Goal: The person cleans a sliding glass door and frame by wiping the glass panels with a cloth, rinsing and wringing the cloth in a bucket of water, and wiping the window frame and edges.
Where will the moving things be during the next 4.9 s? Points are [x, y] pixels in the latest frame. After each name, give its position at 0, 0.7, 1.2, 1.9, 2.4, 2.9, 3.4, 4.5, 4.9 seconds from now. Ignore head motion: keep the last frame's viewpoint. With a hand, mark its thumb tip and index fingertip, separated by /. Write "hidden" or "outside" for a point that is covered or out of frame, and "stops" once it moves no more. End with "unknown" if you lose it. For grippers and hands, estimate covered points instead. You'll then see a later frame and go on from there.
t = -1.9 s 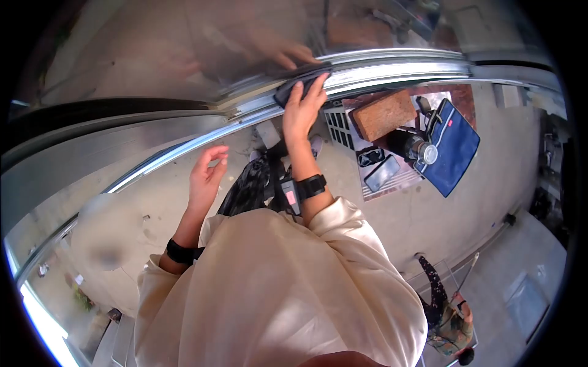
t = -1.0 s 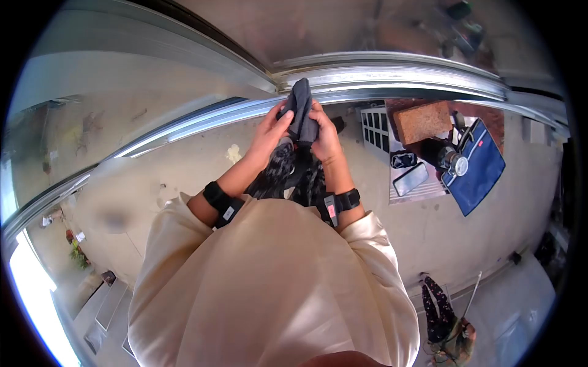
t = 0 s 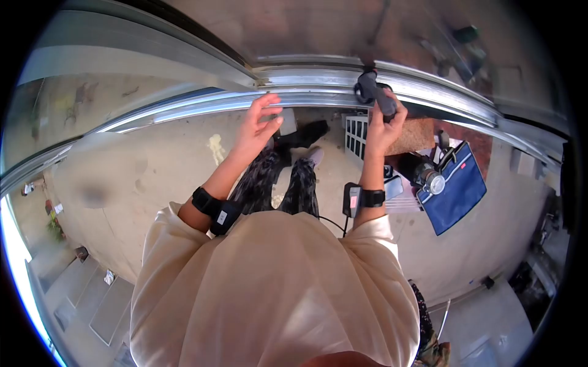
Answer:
dark gray cleaning cloth: [375, 94] [291, 87] [241, 80] [247, 86] [304, 88] [290, 84] [297, 83] [358, 80] [303, 83]
left hand: [280, 121]/[276, 96] [263, 104]/[274, 97] [229, 133]/[226, 112] [219, 141]/[217, 124] [211, 147]/[211, 132] [210, 147]/[211, 132] [215, 149]/[217, 134] [224, 138]/[229, 122] [229, 129]/[235, 111]
right hand: [376, 101]/[384, 98] [300, 89]/[315, 81] [257, 81]/[250, 63] [263, 87]/[255, 69] [311, 95]/[317, 74] [301, 92]/[297, 70] [311, 98]/[307, 73] [361, 97]/[373, 76] [315, 93]/[309, 70]

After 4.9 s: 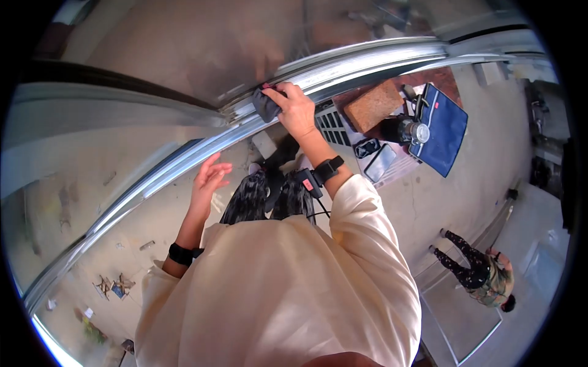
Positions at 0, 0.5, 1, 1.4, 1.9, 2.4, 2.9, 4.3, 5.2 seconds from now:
dark gray cleaning cloth: [266, 103] [382, 59] [440, 51] [419, 53] [312, 70] [359, 59] [440, 44] [455, 69] [440, 61]
left hand: [221, 172]/[219, 154] [254, 140]/[250, 126] [309, 111]/[303, 100] [305, 112]/[303, 101] [257, 138]/[258, 124] [260, 128]/[257, 115] [321, 100]/[312, 92] [320, 106]/[315, 96] [332, 100]/[322, 94]
right hand: [281, 106]/[267, 89] [392, 65]/[382, 52] [446, 56]/[440, 44] [424, 49]/[425, 54] [318, 82]/[325, 64] [366, 60]/[369, 58] [444, 40]/[439, 48] [463, 71]/[457, 63] [440, 54]/[436, 58]

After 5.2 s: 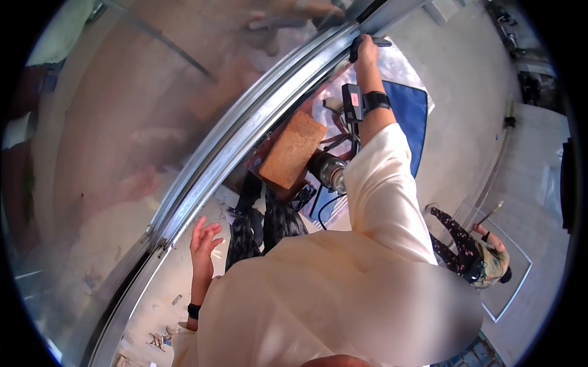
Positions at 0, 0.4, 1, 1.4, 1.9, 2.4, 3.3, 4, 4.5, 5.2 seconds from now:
dark gray cleaning cloth: [364, 46] [345, 62] [277, 130] [224, 183] [193, 223] [187, 252] [274, 280] [286, 288] [275, 268] [285, 278]
left hand: [210, 231]/[205, 217] [207, 237]/[204, 221] [190, 264]/[187, 249] [180, 278]/[177, 264] [169, 292]/[166, 280] [176, 300]/[172, 287] [267, 281]/[265, 275] [277, 286]/[281, 279] [281, 280]/[282, 276] [289, 272]/[286, 272]
right hand: [361, 36]/[359, 42] [337, 54]/[337, 63] [262, 131]/[265, 135] [207, 189]/[215, 184] [178, 230]/[186, 224] [185, 254]/[186, 247] [280, 283]/[277, 276] [288, 290]/[288, 290] [280, 268]/[281, 267] [289, 278]/[284, 277]

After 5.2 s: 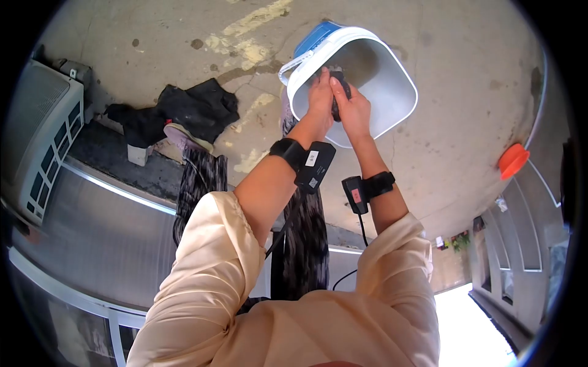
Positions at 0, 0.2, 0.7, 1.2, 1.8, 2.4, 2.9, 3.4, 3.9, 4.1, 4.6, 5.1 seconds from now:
dark gray cleaning cloth: [338, 90] [338, 90] [340, 74] [352, 111] [402, 172] [95, 299] [53, 308] hidden hidden hidden hidden hidden
left hand: [323, 67]/[330, 73] [329, 67]/[333, 71] [324, 67]/[313, 73] [353, 92]/[351, 103] [416, 191]/[411, 169] [85, 309]/[86, 286] [85, 336]/[75, 324] [93, 319]/[93, 309] [78, 316]/[79, 306] stops
right hand: [335, 81]/[334, 90] [338, 72]/[341, 80] [340, 78]/[342, 72] [361, 92]/[359, 93] [426, 174]/[400, 149] [97, 304]/[106, 294] [45, 308]/[48, 302] unknown

